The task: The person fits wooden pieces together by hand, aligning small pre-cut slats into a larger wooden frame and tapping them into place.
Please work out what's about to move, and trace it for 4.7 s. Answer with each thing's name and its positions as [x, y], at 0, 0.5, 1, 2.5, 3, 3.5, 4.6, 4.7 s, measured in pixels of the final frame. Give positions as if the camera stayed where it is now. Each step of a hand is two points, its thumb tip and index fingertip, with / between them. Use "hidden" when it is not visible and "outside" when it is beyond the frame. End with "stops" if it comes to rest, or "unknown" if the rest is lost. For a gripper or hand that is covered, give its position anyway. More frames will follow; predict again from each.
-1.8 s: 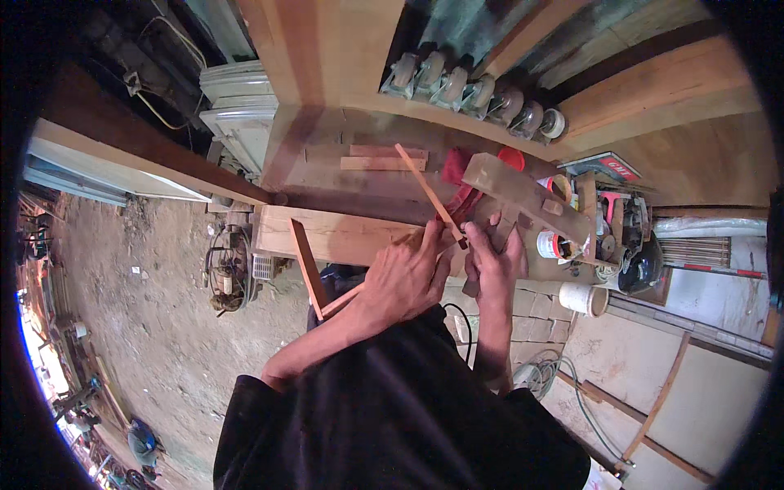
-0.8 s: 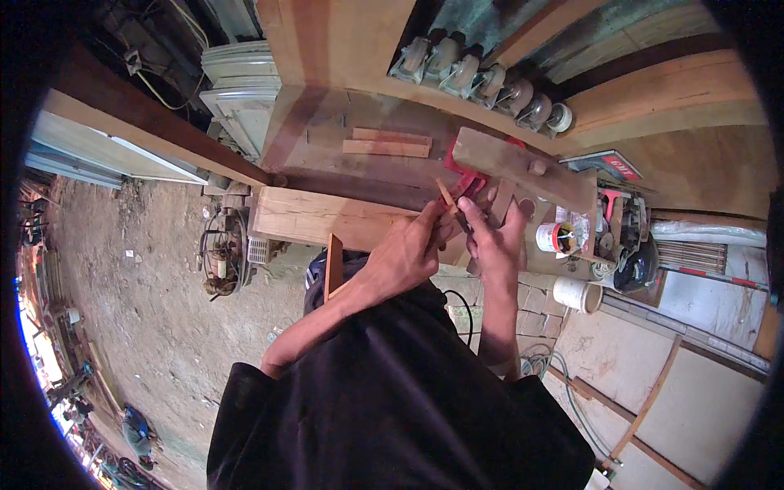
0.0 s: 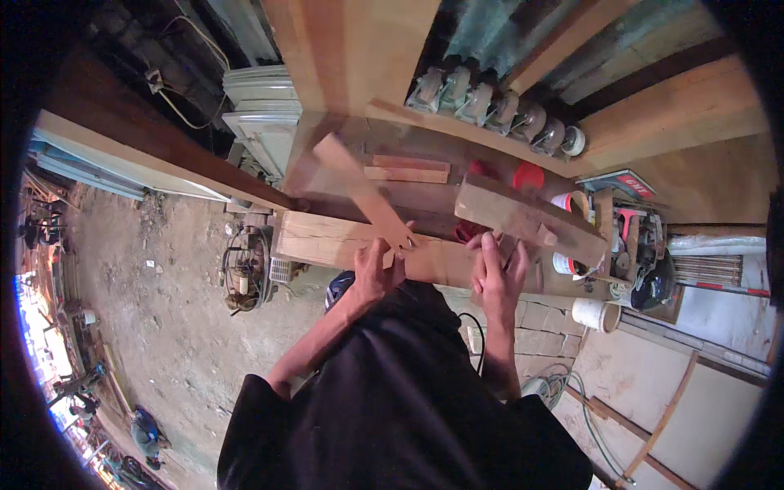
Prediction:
wooden mallet: [527, 225] [464, 232] [475, 220] [530, 248] [536, 328] [481, 308] [527, 334] [504, 331]
U-shaped wooden slat frame: [374, 214] [363, 225] [377, 233] [375, 233] [368, 230] [365, 227] [371, 230] [373, 229]
left hand: [400, 247]/[401, 235] [402, 258]/[393, 251] [366, 275]/[360, 254] [418, 271]/[426, 245] [422, 261]/[429, 255] [420, 257]/[427, 249] [424, 264]/[430, 258] [425, 266]/[431, 259]
right hand: [484, 237]/[487, 239] [426, 246]/[439, 240] [439, 246]/[452, 236] [537, 268]/[526, 269] [517, 347]/[505, 336] [466, 334]/[468, 323] [483, 342]/[482, 334] [473, 337]/[475, 329]

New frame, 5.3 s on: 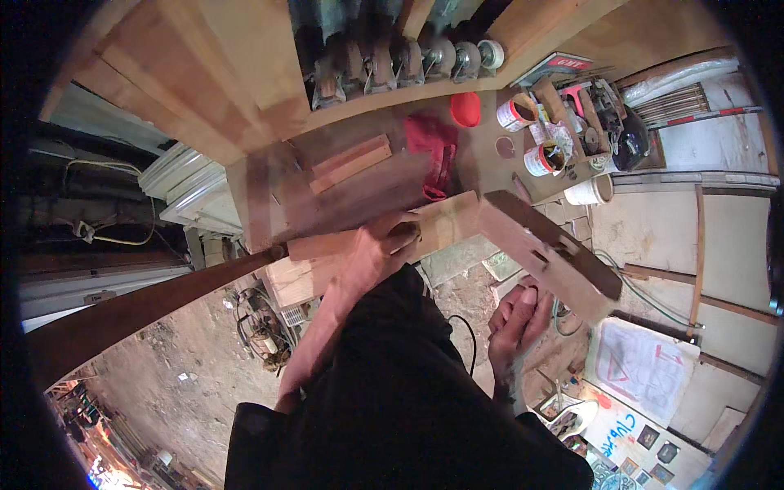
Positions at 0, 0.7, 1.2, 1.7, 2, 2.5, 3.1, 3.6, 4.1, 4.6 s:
wooden mallet: [546, 260] [519, 253] [497, 256] [492, 260] [490, 251] [507, 240] [502, 240] [481, 241] [527, 241] [525, 246]
U-shaped wooden slat frame: [349, 243] [349, 246] [344, 251] [343, 258] [341, 251] [382, 224] [383, 221] [339, 262] stops
left hand: [415, 244]/[419, 237] [414, 251]/[419, 242] [410, 262]/[417, 240] [410, 248]/[410, 220] [402, 235]/[408, 211] [356, 174]/[368, 151] [371, 176]/[371, 157] [404, 234]/[405, 222] [407, 241]/[408, 226] [408, 242]/[409, 233]
right hand: [516, 291]/[508, 283] [501, 285]/[494, 282] [491, 284]/[482, 281] [482, 289]/[476, 283] [485, 279]/[478, 274] [496, 267]/[494, 259] [491, 269]/[492, 253] [470, 274]/[478, 249] [513, 273]/[510, 256] [499, 274]/[499, 253]

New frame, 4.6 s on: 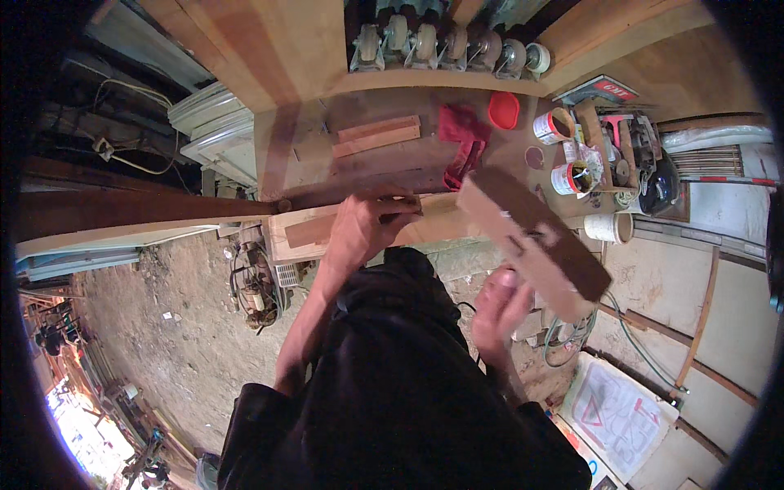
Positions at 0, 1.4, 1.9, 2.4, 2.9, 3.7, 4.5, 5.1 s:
wooden mallet: [529, 245] [524, 230] [506, 230] [504, 232] [491, 235] [490, 256] [479, 257] [539, 258]
left hand: [411, 217]/[413, 209] [406, 228]/[406, 206] [400, 233]/[407, 209] [400, 230]/[408, 212] [390, 246]/[393, 218] [399, 239]/[400, 197] [395, 229]/[403, 204] [396, 222]/[397, 165]
right hand: [496, 268]/[502, 247] [508, 259]/[502, 252] [497, 257]/[493, 250] [493, 256]/[487, 250] [500, 257]/[480, 259] [492, 275]/[475, 282] [475, 285]/[471, 275] [499, 285]/[491, 271]

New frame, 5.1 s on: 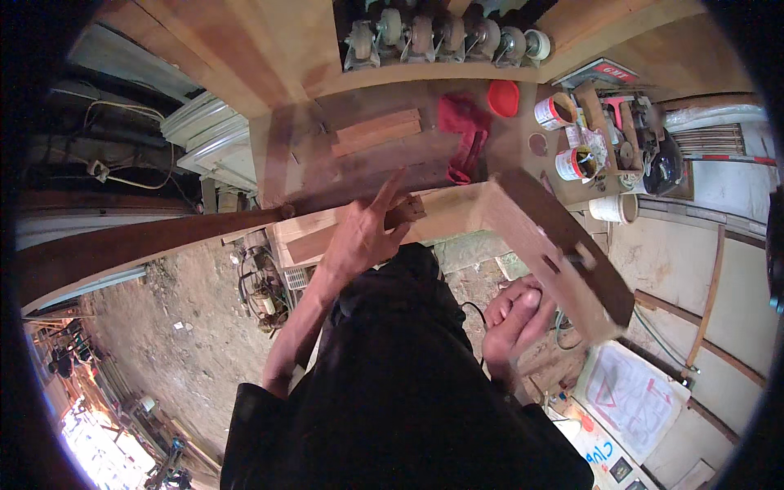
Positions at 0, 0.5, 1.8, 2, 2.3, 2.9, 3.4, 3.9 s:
wooden mallet: [554, 257] [541, 251] [511, 258] [491, 265] [509, 283] [487, 265] [517, 275] [522, 304]
U-shaped wooden slat frame: [341, 234] [337, 239] [343, 258] [343, 261] [342, 256] [339, 251] stops
left hand: [406, 224]/[403, 167] [404, 231]/[406, 193] [411, 244]/[408, 227] [411, 246]/[408, 226] [407, 247]/[403, 224] [405, 241]/[403, 220] [409, 239]/[407, 219] [404, 244]/[404, 224]
right hand: [515, 286]/[505, 272] [516, 283]/[517, 266] [495, 291]/[490, 283] [486, 294]/[485, 286] [496, 308]/[489, 300] [480, 299]/[478, 289] [493, 302]/[488, 296] [491, 313]/[485, 306]

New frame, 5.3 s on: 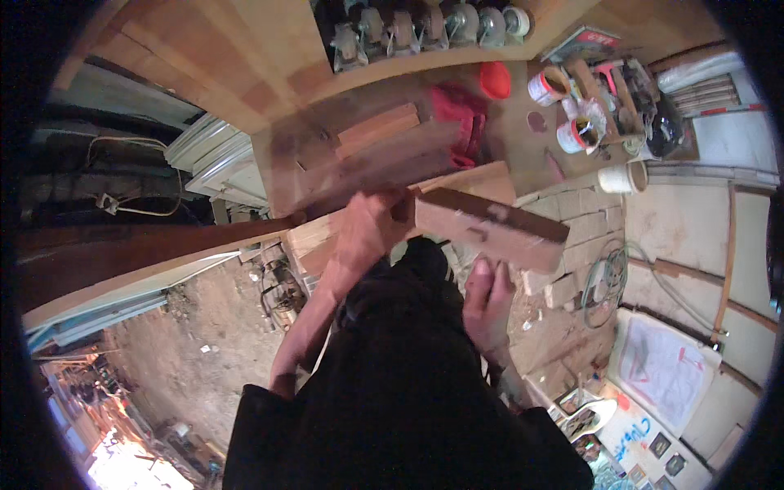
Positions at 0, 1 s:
right hand: [493, 271]/[487, 267] [487, 256]/[487, 248]

